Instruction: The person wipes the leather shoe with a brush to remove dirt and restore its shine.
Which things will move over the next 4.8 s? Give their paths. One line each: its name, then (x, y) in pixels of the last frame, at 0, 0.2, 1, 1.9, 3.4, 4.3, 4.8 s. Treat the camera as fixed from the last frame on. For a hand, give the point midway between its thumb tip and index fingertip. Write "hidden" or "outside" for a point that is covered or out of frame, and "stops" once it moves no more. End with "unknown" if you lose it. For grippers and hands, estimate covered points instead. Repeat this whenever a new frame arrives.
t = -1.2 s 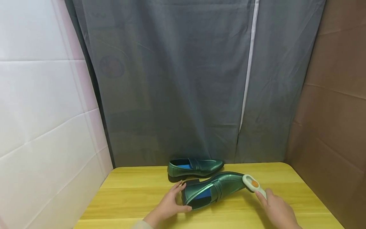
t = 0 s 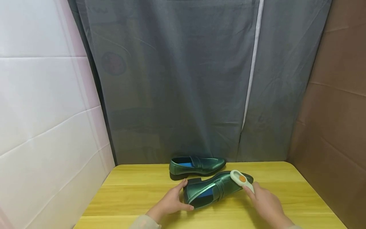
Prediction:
white shoe brush with orange button: (242, 181) (238, 179) (225, 182) (215, 186) (194, 200) (201, 191) (209, 187)
right hand: (239, 188) (235, 187) (222, 190) (213, 193) (192, 203) (200, 196) (208, 192)

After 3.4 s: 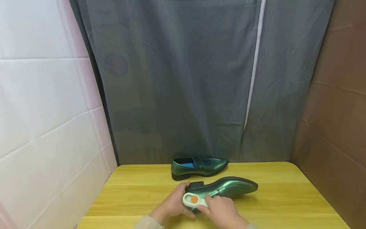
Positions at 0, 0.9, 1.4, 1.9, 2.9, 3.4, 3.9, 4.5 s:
white shoe brush with orange button: (196, 201) (203, 192) (211, 188) (217, 184) (234, 184) (245, 185) (257, 186) (261, 186)
right hand: (194, 204) (202, 197) (210, 194) (216, 191) (232, 190) (241, 191) (253, 193) (257, 193)

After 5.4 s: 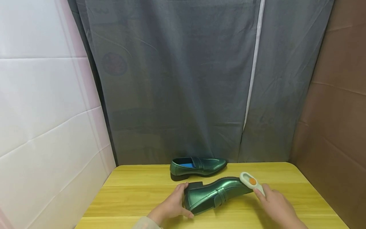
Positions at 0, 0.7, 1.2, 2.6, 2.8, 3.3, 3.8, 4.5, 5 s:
white shoe brush with orange button: (253, 183) (241, 180) (236, 179) (223, 182) (222, 183) (215, 187) (203, 192) (193, 197) (193, 192)
right hand: (248, 189) (237, 186) (231, 185) (221, 189) (219, 189) (213, 191) (201, 197) (191, 199) (192, 193)

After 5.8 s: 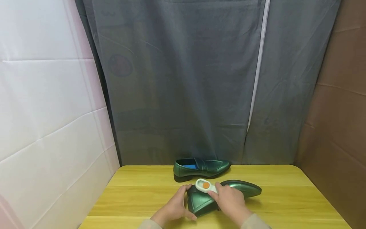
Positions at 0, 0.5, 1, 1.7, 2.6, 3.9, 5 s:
white shoe brush with orange button: (206, 187) (217, 185) (224, 184) (234, 184) (245, 185) (256, 190) (263, 192)
right hand: (205, 191) (215, 189) (222, 189) (232, 191) (240, 191) (250, 197) (256, 199)

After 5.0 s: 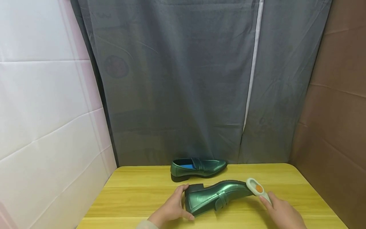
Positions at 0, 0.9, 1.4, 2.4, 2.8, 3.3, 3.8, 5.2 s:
white shoe brush with orange button: (259, 190) (262, 191) (265, 194) (260, 189) (254, 187) (240, 184) (227, 186) (206, 188)
right hand: (252, 197) (256, 198) (259, 200) (255, 197) (250, 195) (236, 190) (225, 193) (204, 192)

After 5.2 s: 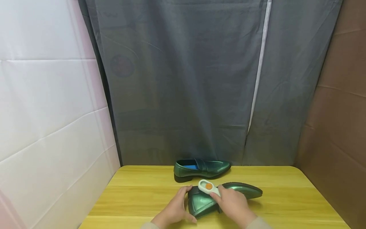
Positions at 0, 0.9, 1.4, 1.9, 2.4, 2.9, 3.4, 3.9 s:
white shoe brush with orange button: (209, 188) (199, 191) (196, 195) (195, 199) (200, 198) (211, 192) (219, 188) (228, 186)
right hand: (207, 193) (196, 194) (194, 197) (194, 202) (198, 200) (209, 196) (217, 193) (225, 192)

